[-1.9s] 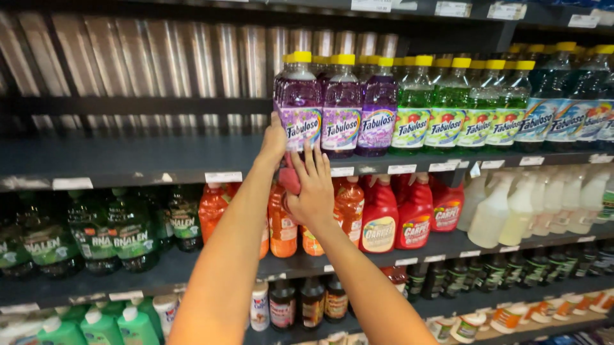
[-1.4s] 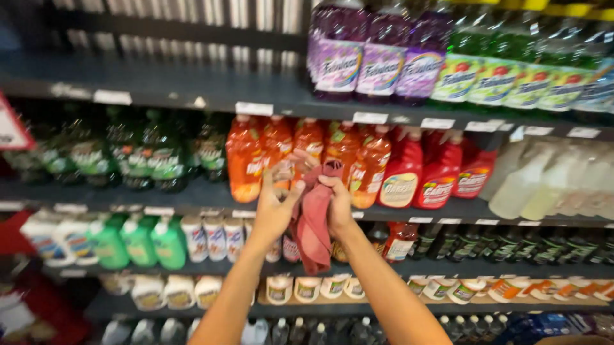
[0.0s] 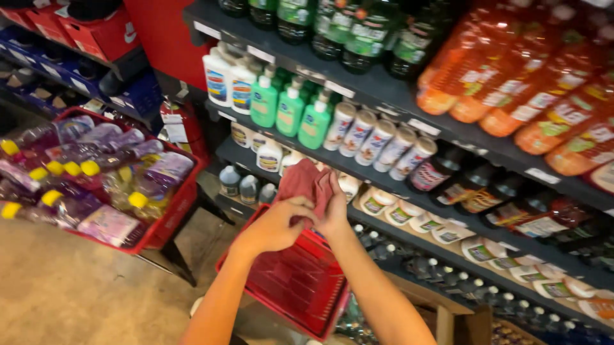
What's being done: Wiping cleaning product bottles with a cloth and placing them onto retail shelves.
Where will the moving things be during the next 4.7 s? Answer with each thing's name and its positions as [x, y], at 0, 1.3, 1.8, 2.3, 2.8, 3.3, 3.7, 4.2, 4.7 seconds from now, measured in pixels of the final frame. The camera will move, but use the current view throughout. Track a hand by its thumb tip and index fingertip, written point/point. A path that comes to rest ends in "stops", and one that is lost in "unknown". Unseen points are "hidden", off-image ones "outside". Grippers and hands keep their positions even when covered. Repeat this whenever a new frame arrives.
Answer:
red cloth: [305, 187] [177, 175] [194, 176] [317, 244] [407, 267] [473, 284] [448, 282] [440, 251] [429, 278]
purple Fabuloso bottle: hidden [169, 182] [178, 176] [296, 223] [374, 287] [427, 310] [404, 302] [398, 282] [404, 265]
left hand: [299, 222]/[316, 220] [179, 184]/[180, 175] [174, 151]/[190, 170] [293, 244]/[303, 229] [376, 313]/[385, 298] [421, 321]/[429, 302] [398, 281]/[403, 289] [391, 318]/[404, 277] [375, 301]/[402, 255]
right hand: [337, 169]/[329, 170] [159, 193]/[159, 181] [145, 184]/[177, 174] [313, 214]/[335, 225] [414, 265]/[458, 252] [463, 279]/[496, 266] [450, 296]/[439, 257] [448, 265]/[442, 254] [424, 258]/[439, 225]

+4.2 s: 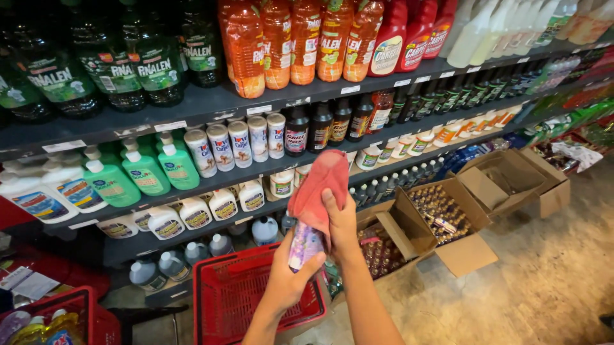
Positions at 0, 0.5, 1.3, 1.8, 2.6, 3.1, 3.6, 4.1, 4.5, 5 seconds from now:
red cloth: [319, 190] [319, 212] [295, 210] [314, 208] [294, 212] [316, 205] [327, 209] [319, 211] [318, 204] [318, 214]
purple Fabuloso bottle: [310, 233] [298, 218] [309, 227] [295, 216] [249, 193] [267, 206] [280, 203] [267, 209] [263, 202] [265, 197]
left hand: [320, 259]/[310, 226] [300, 258]/[291, 213] [309, 269]/[306, 229] [250, 222]/[261, 213] [261, 174]/[237, 181] [267, 205]/[249, 181] [267, 192]/[260, 191] [254, 188]/[253, 193] [240, 180]/[251, 187] [236, 178]/[259, 178]
right hand: [327, 194]/[322, 190] [305, 202]/[299, 174] [316, 207]/[313, 194] [298, 211]/[311, 194] [257, 234]/[281, 213] [314, 211]/[314, 212] [335, 185]/[332, 185] [345, 202]/[328, 188] [346, 200]/[314, 208] [302, 227]/[306, 213]

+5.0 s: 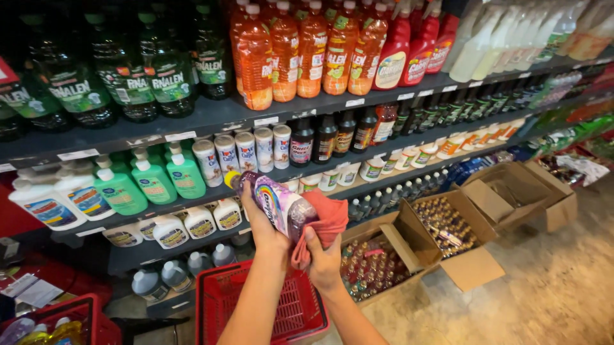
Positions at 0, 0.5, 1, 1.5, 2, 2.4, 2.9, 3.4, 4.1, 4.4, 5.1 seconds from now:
red cloth: [324, 220] [308, 224] [293, 232] [285, 248] [291, 233] [289, 228] [280, 242] [293, 257] [404, 226] [399, 213] [396, 160]
purple Fabuloso bottle: [273, 203] [273, 196] [285, 236] [285, 263] [288, 273] [281, 281] [270, 251] [283, 220] [365, 201] [358, 188] [380, 109]
left hand: [245, 185]/[267, 185] [275, 190]/[272, 187] [258, 210]/[256, 193] [271, 237]/[270, 233] [279, 271]/[288, 277] [276, 274]/[283, 282] [265, 253]/[270, 252] [264, 231]/[265, 220] [349, 195]/[363, 195] [344, 184]/[356, 181] [380, 127]/[358, 103]
right hand: [309, 234]/[313, 220] [277, 234]/[297, 211] [274, 224]/[272, 208] [272, 252]/[272, 218] [288, 225]/[291, 202] [275, 224]/[281, 211] [267, 244]/[262, 207] [272, 265]/[284, 229] [390, 238]/[384, 204] [390, 221]/[386, 196] [386, 147]/[383, 141]

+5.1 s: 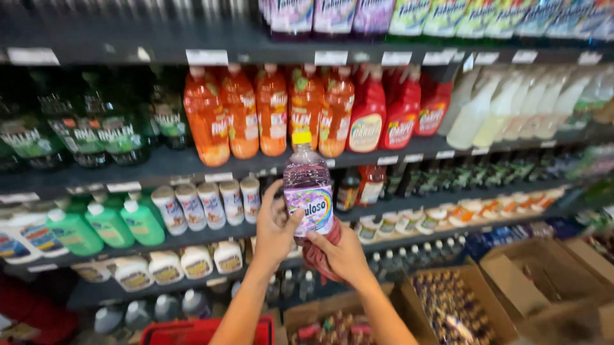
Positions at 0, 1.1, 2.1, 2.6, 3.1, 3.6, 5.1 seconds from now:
red cloth: [321, 251] [318, 37] [312, 47] [308, 45] [304, 57] [291, 60] [299, 123]
purple Fabuloso bottle: [309, 190] outside outside outside outside outside [290, 12]
left hand: [303, 212]/[284, 181] [280, 18]/outside [286, 33]/[265, 49] [287, 33]/[262, 50] [285, 30]/[259, 53] [283, 32]/[259, 50] [296, 120]/[270, 92]
right hand: [309, 235]/[313, 226] [297, 38]/[319, 1] [293, 52]/[308, 2] [291, 53]/[305, 7] [289, 58]/[295, 30] [290, 57]/[292, 41] [313, 104]/[300, 95]

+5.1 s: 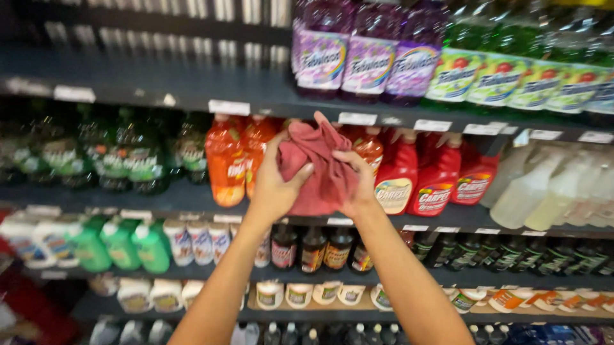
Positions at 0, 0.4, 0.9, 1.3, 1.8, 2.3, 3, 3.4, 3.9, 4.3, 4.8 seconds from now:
red cloth: [317, 171] [251, 259] outside outside outside outside outside outside outside outside outside
left hand: [312, 169]/[290, 137] [243, 257]/[232, 214] outside outside outside outside outside outside outside outside outside
right hand: [335, 152]/[323, 140] [265, 247]/[264, 217] outside outside outside outside outside outside outside outside outside

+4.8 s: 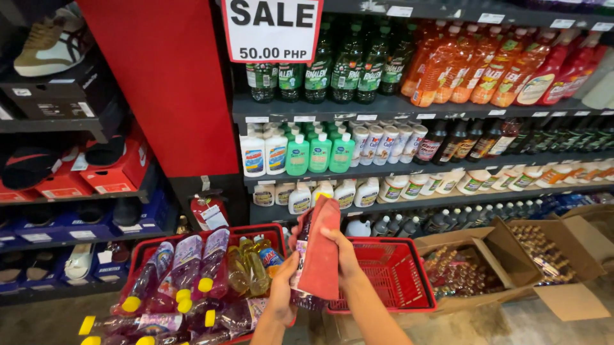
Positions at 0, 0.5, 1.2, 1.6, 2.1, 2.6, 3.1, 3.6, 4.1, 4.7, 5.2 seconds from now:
red cloth: [321, 251] [334, 245] [368, 239] [417, 236] [427, 225] [431, 220] [399, 206] [392, 202] [398, 217] [403, 215] [391, 214]
purple Fabuloso bottle: [311, 257] [328, 252] [360, 247] [417, 241] [427, 238] [419, 236] [400, 218] [390, 210] [388, 218] [395, 230] [382, 187]
left hand: [295, 256]/[308, 252] [328, 277]/[321, 256] [332, 247]/[350, 246] [393, 250]/[400, 245] [390, 241]/[404, 250] [372, 225]/[394, 233] [397, 237]/[389, 227] [389, 234]/[373, 218] [372, 227]/[375, 224] [346, 231]/[362, 224] [366, 201]/[365, 184]
right hand: [326, 231]/[307, 227] [341, 223]/[334, 225] [376, 219]/[351, 204] [419, 217]/[406, 204] [442, 200]/[433, 199] [457, 199]/[418, 187] [412, 191]/[412, 185] [408, 196]/[435, 179] [412, 205]/[402, 207] [415, 206]/[400, 193] [378, 231]/[384, 191]

